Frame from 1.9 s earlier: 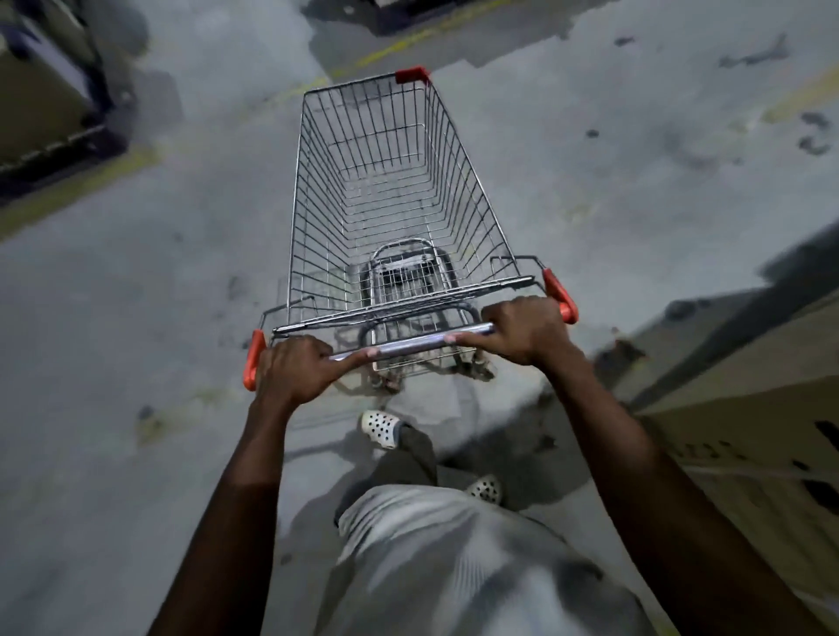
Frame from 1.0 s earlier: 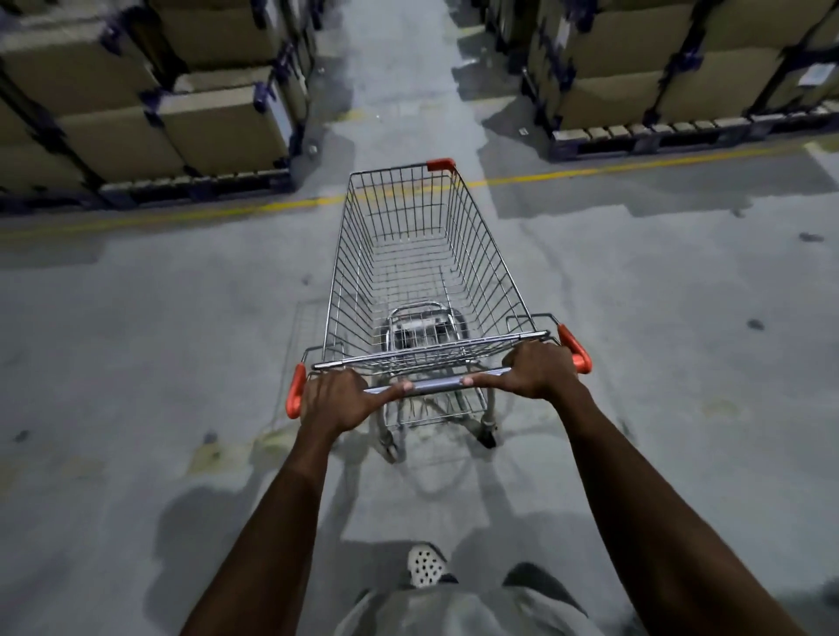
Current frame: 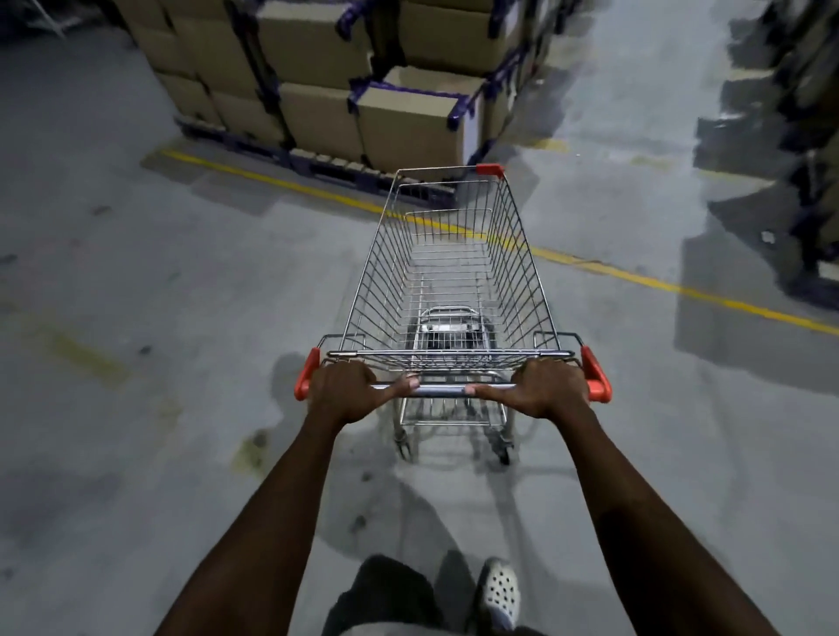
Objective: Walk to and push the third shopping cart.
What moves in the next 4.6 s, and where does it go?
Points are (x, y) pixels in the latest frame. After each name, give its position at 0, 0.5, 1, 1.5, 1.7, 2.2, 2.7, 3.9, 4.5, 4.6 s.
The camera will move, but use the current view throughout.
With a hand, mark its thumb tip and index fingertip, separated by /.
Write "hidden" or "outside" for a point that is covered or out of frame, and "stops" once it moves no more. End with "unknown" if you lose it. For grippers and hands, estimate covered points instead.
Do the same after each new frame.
wire shopping cart with one red front corner: (448, 275) (367, 167) (312, 117) (259, 75) (232, 67) (153, 41) (102, 25) (0, 8) outside outside
left hand: (416, 384)/(358, 408) (351, 246)/(311, 275) (309, 187)/(277, 214) (269, 127)/(250, 158) (246, 113)/(235, 148) (172, 74)/(166, 111) (127, 57)/(120, 80) (18, 33)/(13, 52) outside outside
right hand: (469, 394)/(531, 407) (389, 244)/(439, 257) (340, 173)/(385, 187) (295, 113)/(332, 126) (271, 102)/(306, 111) (192, 68)/(227, 78) (143, 46)/(175, 58) (32, 25)/(65, 36) (1, 12)/(28, 16) outside/(21, 14)

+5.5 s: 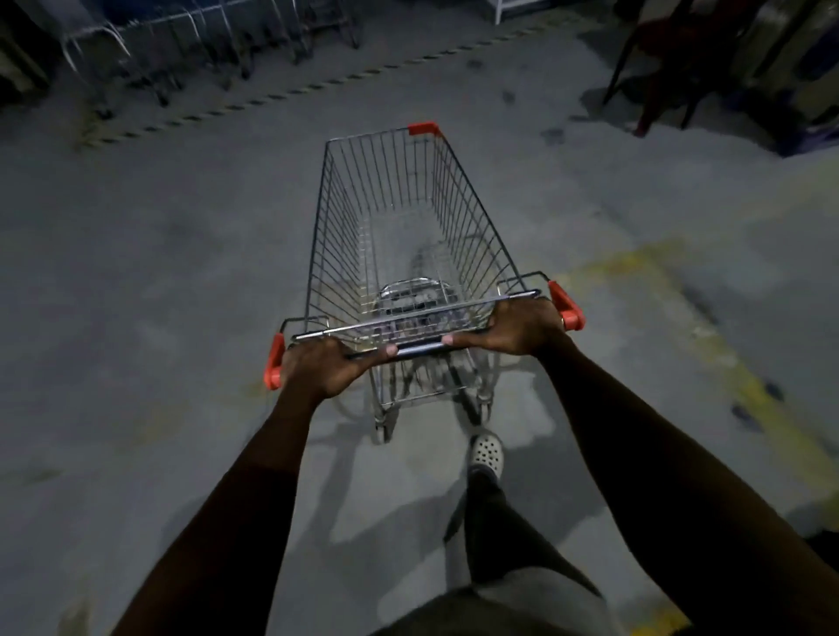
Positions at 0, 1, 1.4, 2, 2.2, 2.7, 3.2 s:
wire shopping cart with one red front corner: (404, 239) outside outside outside outside outside outside
left hand: (395, 351)/(362, 351) (384, 50)/(361, 81) outside/(377, 26) outside outside outside outside
right hand: (443, 338)/(494, 331) (409, 47)/(440, 76) (420, 1)/(444, 25) outside outside outside outside

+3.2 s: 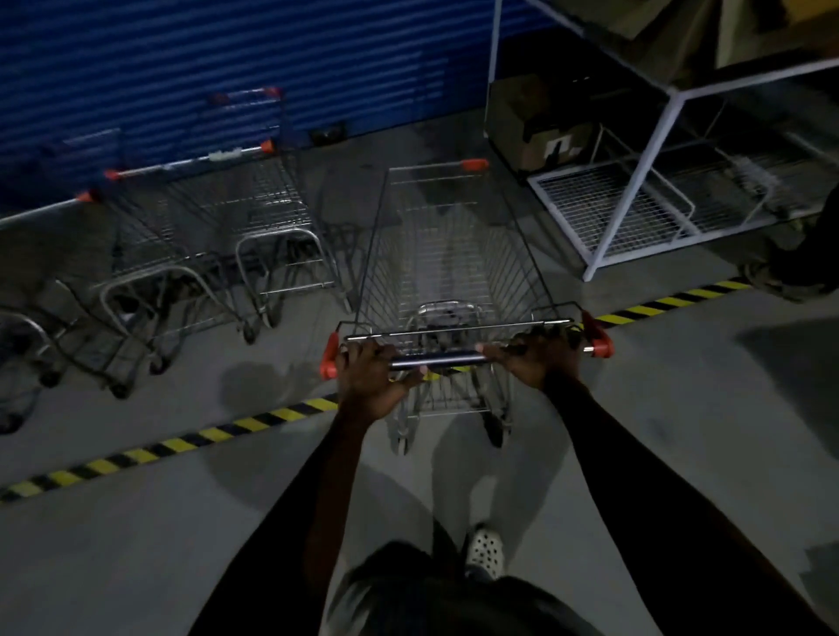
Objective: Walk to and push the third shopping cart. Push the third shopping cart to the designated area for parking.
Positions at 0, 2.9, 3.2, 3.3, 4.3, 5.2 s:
wire shopping cart with one red front corner: (448, 262) (354, 176) hidden hidden hidden hidden

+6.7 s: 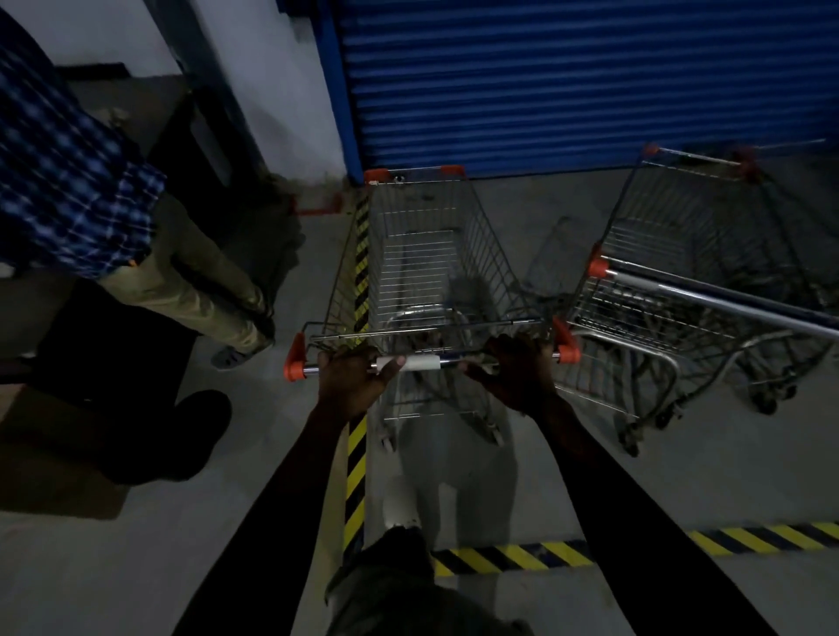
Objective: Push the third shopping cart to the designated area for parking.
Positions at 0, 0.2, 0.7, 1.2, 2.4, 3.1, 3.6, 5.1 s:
wire shopping cart with white handle label: (422, 269) (397, 238) (373, 195) (378, 200) (430, 135) (429, 145) (423, 182) (395, 223)
left hand: (402, 360)/(378, 368) (375, 319)/(352, 333) (350, 265)/(332, 286) (357, 289)/(337, 301) (414, 180)/(391, 188) (421, 219)/(403, 225) (411, 262)/(388, 275) (372, 305)/(351, 307)
right hand: (464, 363)/(489, 360) (433, 324)/(457, 323) (404, 279)/(430, 278) (414, 285)/(439, 288) (475, 196)/(490, 198) (478, 220)/(489, 228) (471, 270)/(488, 271) (421, 312)/(462, 313)

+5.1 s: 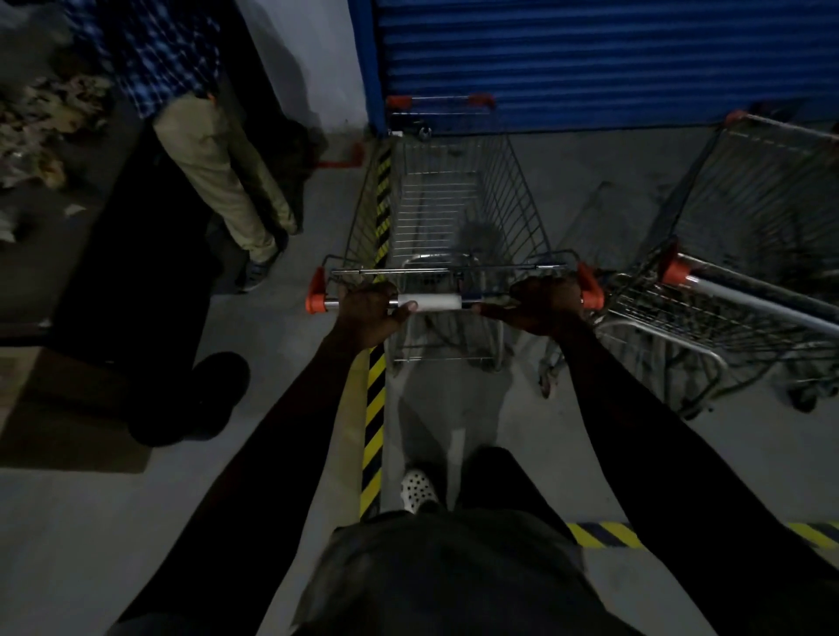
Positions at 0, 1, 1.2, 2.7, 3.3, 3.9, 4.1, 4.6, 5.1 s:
wire shopping cart with white handle label: (446, 210) (467, 391) (470, 419) (475, 510) (474, 458) (510, 260) (506, 213) (492, 209) (500, 319)
left hand: (413, 302)/(389, 302) (421, 566)/(386, 541) (424, 614)/(389, 596) outside outside (479, 356)/(443, 351) (481, 296)/(446, 299) (466, 299)/(430, 292) (476, 456)/(438, 442)
right hand: (473, 320)/(513, 316) (518, 611)/(558, 553) outside/(563, 587) outside outside (577, 363)/(599, 359) (567, 305)/(590, 298) (547, 299)/(570, 294) (581, 472)/(601, 443)

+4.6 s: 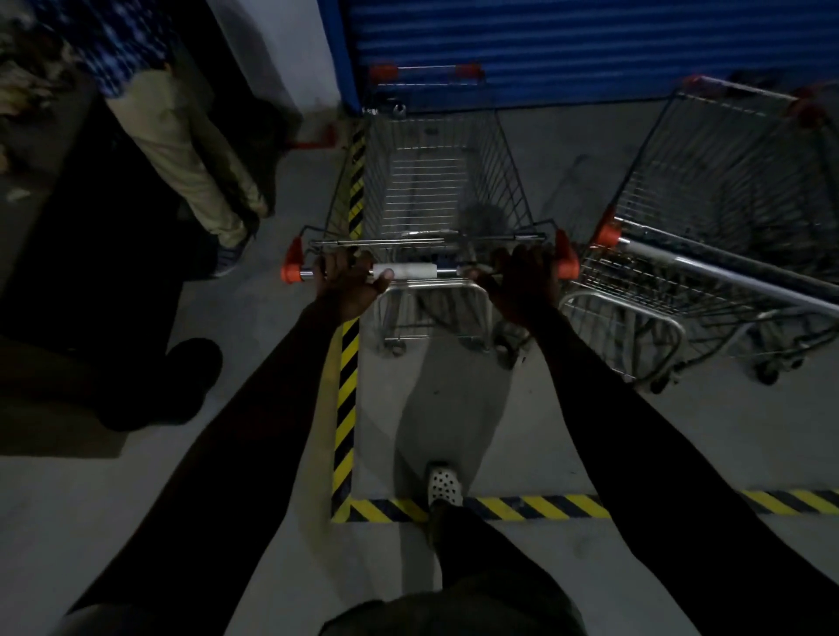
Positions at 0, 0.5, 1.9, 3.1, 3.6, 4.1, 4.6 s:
wire shopping cart with white handle label: (427, 184) (431, 253) (418, 343) (416, 362) (387, 372) stops
left hand: (390, 274)/(361, 269) (387, 428)/(358, 416) outside/(322, 623) outside outside (702, 619)/(664, 542) outside/(794, 394)
right hand: (471, 274)/(501, 268) (480, 440)/(518, 414) outside outside outside outside outside

